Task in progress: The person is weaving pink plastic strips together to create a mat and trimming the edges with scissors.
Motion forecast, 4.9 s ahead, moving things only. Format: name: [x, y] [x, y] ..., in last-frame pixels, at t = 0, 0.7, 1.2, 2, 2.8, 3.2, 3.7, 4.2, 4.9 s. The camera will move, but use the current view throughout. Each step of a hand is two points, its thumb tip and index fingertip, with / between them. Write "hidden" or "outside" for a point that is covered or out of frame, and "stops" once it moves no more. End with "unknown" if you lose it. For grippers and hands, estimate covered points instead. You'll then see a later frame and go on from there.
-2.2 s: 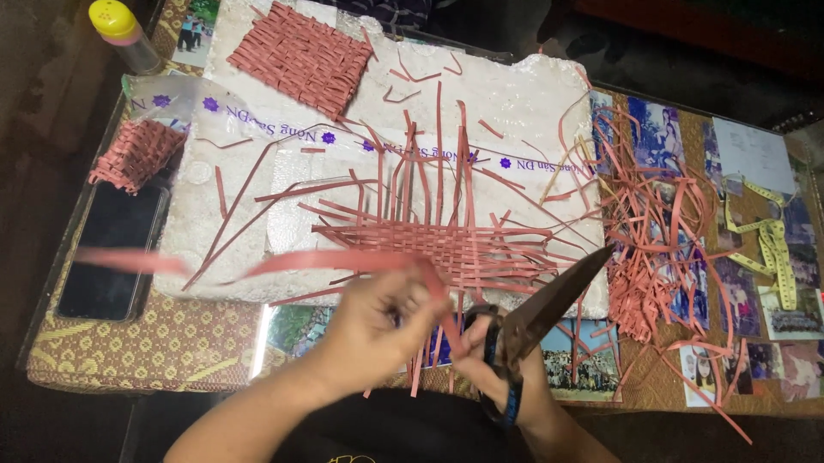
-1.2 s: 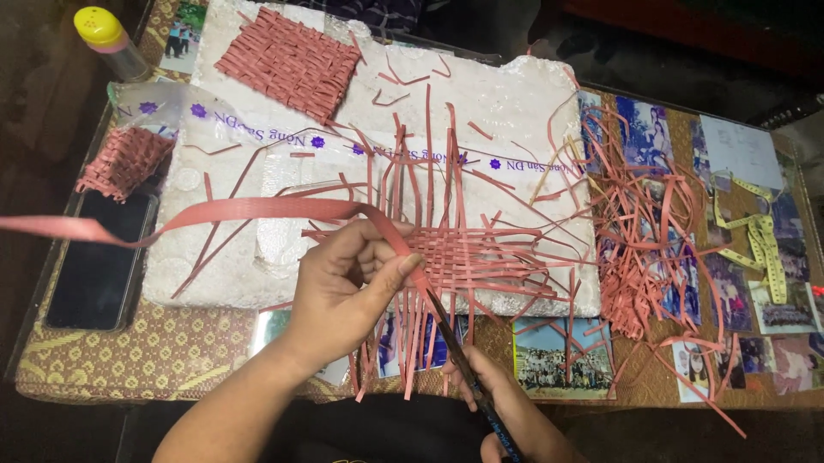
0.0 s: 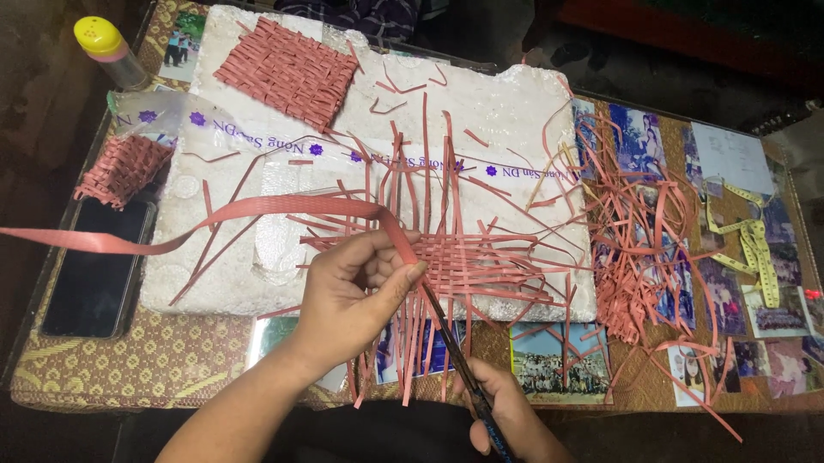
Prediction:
long pink plastic strip: [238, 207] [242, 183] [250, 260] [247, 283] [307, 234] [298, 237] [282, 269] [281, 271] [306, 228]
left hand: [420, 272]/[418, 239] [409, 265]/[411, 244] [413, 267]/[418, 252] [414, 276]/[417, 257] [391, 264]/[392, 280] [419, 268]/[399, 305] [428, 284]/[418, 296] [428, 284]/[414, 300] [392, 269]/[401, 253]
right hand: [453, 421]/[459, 393] [447, 428]/[459, 394] [464, 430]/[454, 390] [451, 424]/[457, 393] [453, 435]/[455, 397] [485, 434]/[443, 385] [495, 423]/[443, 387] [475, 427]/[446, 392] [439, 415]/[447, 395]

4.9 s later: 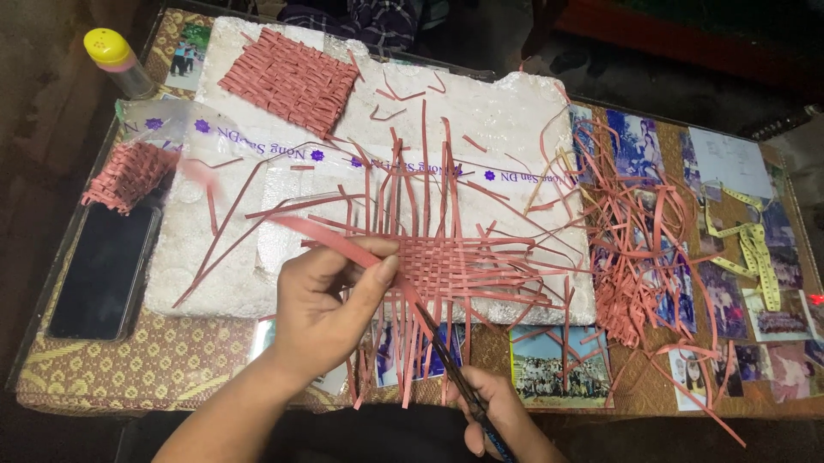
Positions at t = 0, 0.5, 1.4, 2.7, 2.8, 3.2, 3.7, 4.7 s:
long pink plastic strip: [309, 230] [320, 186] [331, 200] [338, 202] [340, 201] [376, 214] [379, 216] [359, 224]
left hand: [392, 270]/[401, 254] [398, 265]/[400, 264] [403, 270]/[409, 270] [407, 272]/[393, 296] [410, 273]/[415, 273] [425, 282]/[436, 272] [428, 283]/[438, 265] [402, 272]/[395, 228]
right hand: [440, 418]/[448, 398] [447, 402]/[446, 403] [450, 403]/[436, 397] [441, 403]/[447, 403] [446, 402]/[450, 404] [490, 429]/[445, 403] [443, 413]/[454, 398] [442, 426]/[454, 407]

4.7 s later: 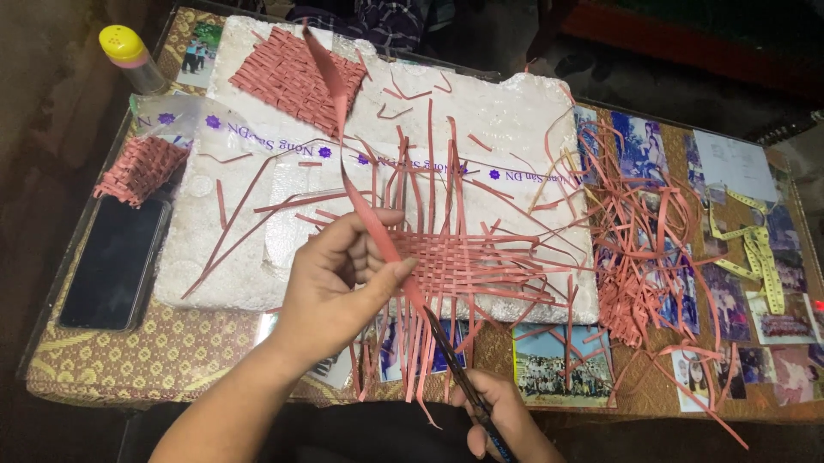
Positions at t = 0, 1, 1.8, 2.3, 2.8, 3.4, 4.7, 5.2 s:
long pink plastic strip: [367, 219] [408, 247] [396, 243] [381, 242] [378, 253] [415, 259] [395, 260] [416, 263]
left hand: [408, 266]/[402, 223] [429, 289]/[426, 261] [426, 285]/[419, 272] [405, 271]/[408, 251] [403, 273]/[396, 262] [424, 282]/[415, 268] [410, 283]/[404, 262] [418, 284]/[414, 265]
right hand: [444, 423]/[457, 404] [492, 436]/[450, 388] [464, 416]/[460, 396] [454, 413]/[453, 404] [460, 423]/[448, 395] [468, 425]/[454, 399] [457, 425]/[453, 400] [447, 408]/[450, 396]

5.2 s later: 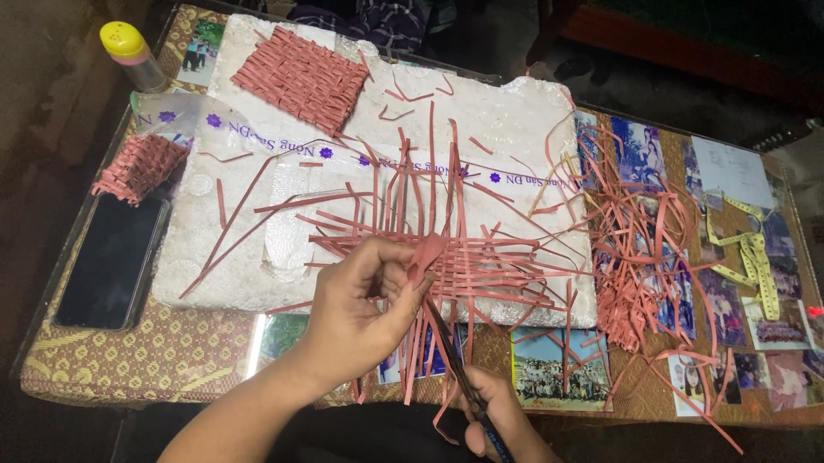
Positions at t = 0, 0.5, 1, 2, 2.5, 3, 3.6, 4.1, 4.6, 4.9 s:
long pink plastic strip: [420, 264] [416, 286] [417, 286] [424, 289] [421, 289] [419, 293] [407, 299] [428, 305] stops
left hand: [421, 285]/[417, 266] [416, 266]/[414, 263] [413, 270]/[402, 273] [425, 265]/[421, 268] [423, 270]/[414, 272] [419, 273]/[401, 296] [406, 271]/[397, 287] [427, 285]/[418, 299] [432, 281]/[413, 305] [431, 279]/[404, 308]
right hand: [446, 409]/[449, 397] [441, 421]/[449, 397] [452, 417]/[448, 403] [479, 416]/[442, 389] [466, 418]/[443, 391] [445, 400]/[446, 389] [448, 404]/[450, 407] [469, 384]/[455, 388] [486, 416]/[460, 396] [499, 413]/[477, 400]

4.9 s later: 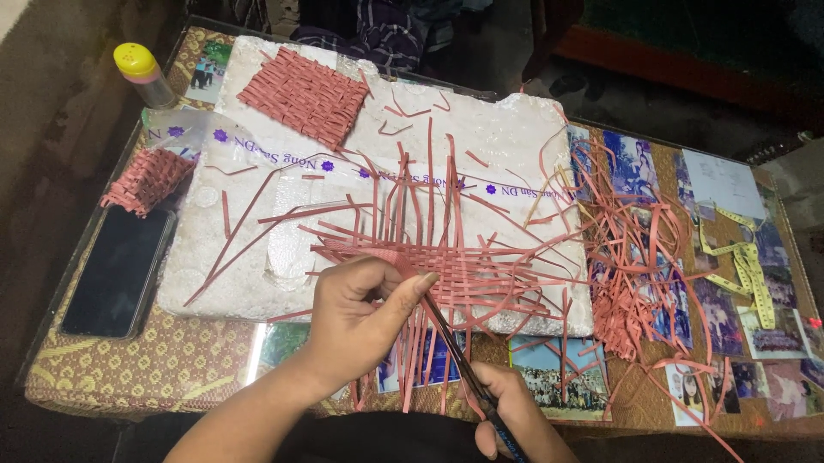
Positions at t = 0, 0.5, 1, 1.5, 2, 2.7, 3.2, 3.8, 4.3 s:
left hand: [427, 281]/[402, 309] [428, 282]/[406, 309] [430, 285]/[408, 312] [400, 274]/[411, 260] [403, 280]/[410, 256] [419, 282]/[423, 266] [419, 283]/[425, 268] [416, 287]/[425, 274] [404, 284]/[407, 266]
right hand: [496, 417]/[474, 405] [496, 424]/[486, 405] [484, 431]/[487, 405] [494, 431]/[488, 409] [486, 424]/[476, 414] [498, 424]/[461, 397] [489, 417]/[459, 395] [495, 425]/[469, 412] [480, 410]/[473, 417]

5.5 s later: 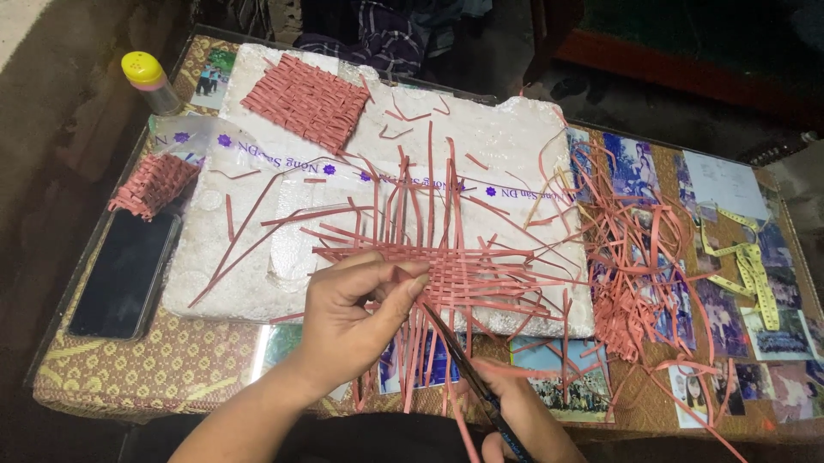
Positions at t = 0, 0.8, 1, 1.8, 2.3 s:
long pink plastic strip: [442, 334] [445, 342] [444, 343] [442, 352] [446, 350]
left hand: [420, 286]/[426, 276] [424, 289]/[431, 279] [421, 287]/[426, 285] [398, 289]/[395, 255] [413, 293]/[413, 254]
right hand: [477, 384]/[455, 371] [470, 413]/[435, 369] [494, 406]/[448, 395] [495, 436]/[443, 378] [484, 399]/[448, 380]

